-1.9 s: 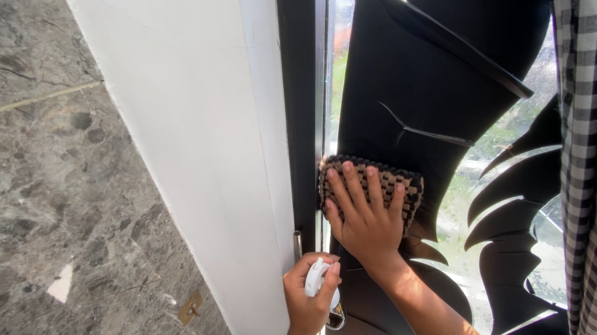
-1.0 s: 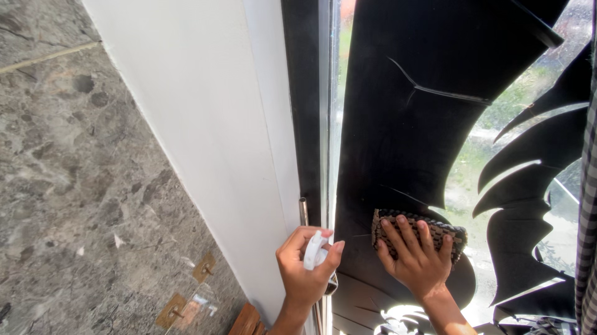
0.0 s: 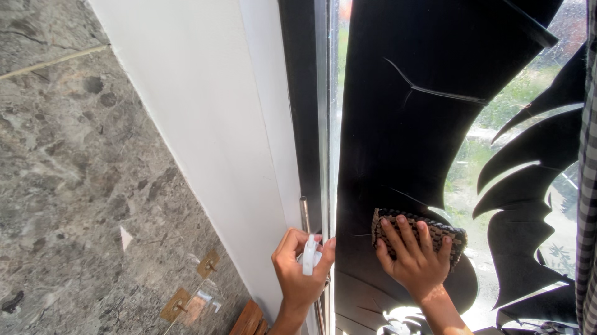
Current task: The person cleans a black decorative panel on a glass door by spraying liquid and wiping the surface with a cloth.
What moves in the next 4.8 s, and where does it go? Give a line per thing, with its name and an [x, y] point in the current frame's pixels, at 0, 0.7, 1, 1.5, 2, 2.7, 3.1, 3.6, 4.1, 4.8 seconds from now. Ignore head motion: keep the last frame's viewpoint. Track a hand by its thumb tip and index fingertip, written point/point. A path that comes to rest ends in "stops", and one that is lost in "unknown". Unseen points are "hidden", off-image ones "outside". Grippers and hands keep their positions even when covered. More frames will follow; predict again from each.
brown and black woven cloth: [418, 235] [417, 237] [417, 237] [372, 200] [382, 99] [353, 229] [427, 228] [353, 227] [444, 257] [358, 233]
spray bottle with white trigger head: [312, 258] [305, 256] [305, 266] [300, 257] [299, 264] [302, 268] [306, 274] [305, 280] [329, 284] [319, 287]
left hand: [331, 240]/[318, 246] [322, 243]/[311, 239] [326, 248]/[312, 256] [318, 244]/[307, 237] [317, 249]/[308, 243] [316, 253]/[309, 248] [320, 260]/[316, 255] [318, 265]/[312, 259] [343, 274]/[339, 268] [330, 274]/[326, 268]
right hand: [381, 241]/[385, 218] [381, 241]/[386, 219] [380, 242]/[385, 220] [335, 202]/[335, 176] [337, 110]/[335, 64] [325, 231]/[326, 211] [388, 230]/[414, 208] [322, 225]/[326, 206] [399, 256]/[420, 239] [329, 233]/[329, 214]

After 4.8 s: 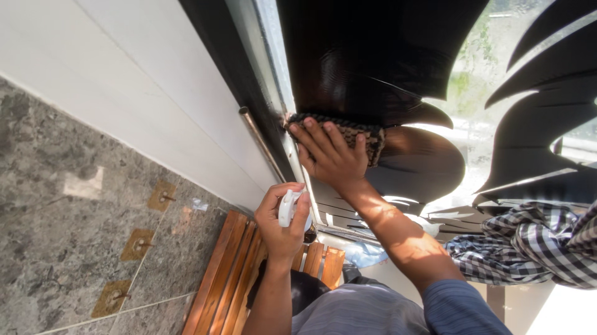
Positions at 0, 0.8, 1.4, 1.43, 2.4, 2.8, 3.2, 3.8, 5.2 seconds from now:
brown and black woven cloth: [334, 138] [473, 125] [330, 155] [334, 157] [342, 138] [330, 144] [342, 143] [305, 105] [305, 112]
spray bottle with white trigger head: [293, 212] [316, 221] [301, 228] [302, 229] [305, 232] [288, 230] [284, 230] [274, 227] [273, 237]
left hand: [305, 195]/[299, 188] [333, 208]/[327, 199] [314, 213]/[310, 206] [315, 213]/[311, 206] [319, 215]/[313, 210] [299, 214]/[294, 209] [296, 212]/[293, 207] [285, 209]/[281, 204] [285, 217]/[281, 212]
right hand: [299, 143]/[293, 123] [415, 132]/[441, 100] [307, 161]/[294, 147] [311, 163]/[300, 149] [306, 143]/[302, 122] [299, 150]/[295, 132] [301, 152]/[296, 129] [262, 131]/[259, 93] [265, 121]/[251, 100]

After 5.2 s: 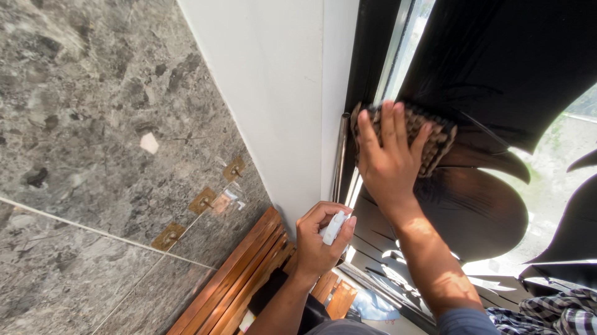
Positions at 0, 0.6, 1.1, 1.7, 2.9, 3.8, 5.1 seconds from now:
brown and black woven cloth: [403, 138] [399, 125] [416, 99] outside outside [406, 194] [457, 213]
spray bottle with white trigger head: [334, 232] [338, 230] [336, 185] [342, 159] [365, 158] [335, 216] [333, 229]
left hand: [352, 219]/[349, 213] [354, 217]/[352, 212] [355, 169]/[351, 165] [366, 143]/[361, 140] [394, 145]/[391, 142] [353, 211]/[349, 207] [354, 218]/[341, 222]
right hand: [362, 133]/[363, 111] [359, 121]/[361, 92] [357, 96]/[375, 58] outside outside [374, 189]/[383, 173] [413, 214]/[422, 203]

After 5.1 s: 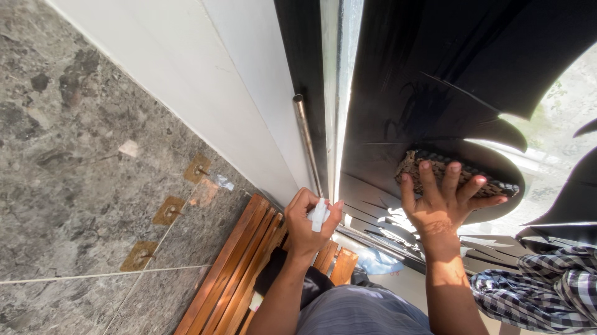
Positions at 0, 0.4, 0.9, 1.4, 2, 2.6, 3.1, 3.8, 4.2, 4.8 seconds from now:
brown and black woven cloth: [450, 177] [450, 179] [449, 177] [451, 179] [453, 177] [380, 146] [423, 180] [370, 172] [455, 209] [383, 168]
spray bottle with white trigger head: [319, 217] [324, 218] [325, 216] [329, 218] [325, 220] [316, 220] [330, 221] [328, 221] [350, 222] [341, 221]
left hand: [339, 201]/[326, 208] [344, 205]/[332, 212] [341, 211]/[336, 206] [348, 214]/[342, 203] [344, 208]/[330, 217] [330, 208]/[327, 204] [345, 211]/[342, 206] [341, 209]/[339, 205] [367, 215]/[363, 209] [358, 213]/[353, 205]
right hand: [404, 184]/[410, 173] [404, 186]/[424, 167] [405, 184]/[425, 165] [407, 183]/[428, 165] [408, 183]/[430, 164] [344, 148]/[349, 129] [382, 181]/[399, 168] [344, 169]/[346, 156] [411, 201]/[439, 196] [352, 166]/[355, 150]

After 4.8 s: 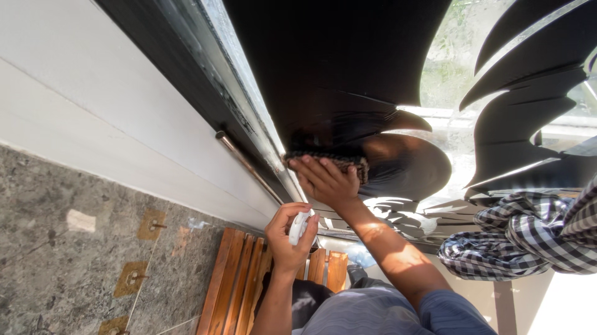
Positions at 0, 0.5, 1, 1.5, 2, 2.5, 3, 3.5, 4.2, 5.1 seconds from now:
brown and black woven cloth: [326, 167] [423, 190] [443, 148] [423, 185] [480, 163] [394, 192] [373, 181] [369, 185] [372, 186] [400, 182]
spray bottle with white trigger head: [301, 230] [321, 243] [329, 257] [332, 260] [330, 255] [317, 243] [305, 229] [305, 229] [319, 227] [344, 225]
left hand: [315, 217]/[308, 211] [338, 233]/[332, 225] [347, 245]/[340, 236] [349, 250]/[342, 243] [345, 245]/[338, 236] [332, 234]/[326, 226] [316, 220]/[312, 216] [314, 222]/[312, 219] [330, 220]/[329, 216] [354, 219]/[347, 213]
right hand: [299, 173]/[294, 159] [385, 192]/[400, 176] [392, 149]/[426, 126] [386, 189]/[398, 173] [444, 166]/[490, 152] [364, 204]/[358, 194] [340, 187]/[356, 174] [346, 189]/[357, 179] [347, 191]/[354, 178] [377, 192]/[383, 177]

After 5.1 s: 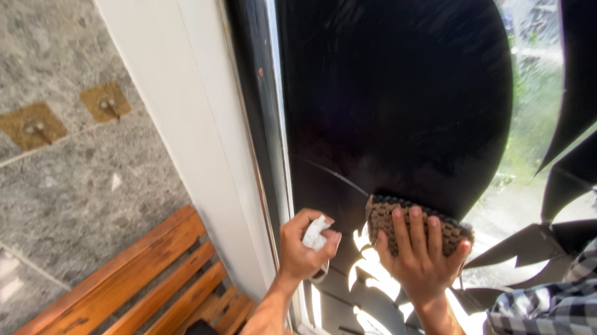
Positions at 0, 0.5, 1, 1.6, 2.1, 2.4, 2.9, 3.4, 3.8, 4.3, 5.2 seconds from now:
brown and black woven cloth: [419, 229] [406, 238] [403, 247] [401, 250] [402, 251] [401, 253] [400, 255] [402, 254] [411, 227] [356, 227] [309, 231]
spray bottle with white trigger head: [317, 238] [262, 278] [263, 282] [263, 277] [265, 282] [264, 277] [266, 282] [255, 287] [249, 287] [254, 288] [250, 292]
left hand: [335, 235]/[329, 223] [286, 270]/[272, 270] [279, 279]/[278, 271] [279, 278]/[275, 269] [284, 279]/[282, 272] [279, 280]/[277, 267] [284, 281]/[278, 276] [280, 285]/[265, 281] [267, 283]/[266, 274] [272, 284]/[271, 276] [266, 288]/[267, 281]
right hand: [381, 235]/[397, 211] [371, 241]/[388, 215] [371, 249]/[388, 224] [369, 252]/[386, 226] [370, 255]/[387, 228] [369, 256]/[387, 230] [368, 257]/[385, 231] [380, 252]/[398, 234] [389, 221]/[402, 206] [317, 231]/[333, 203] [287, 230]/[289, 211]

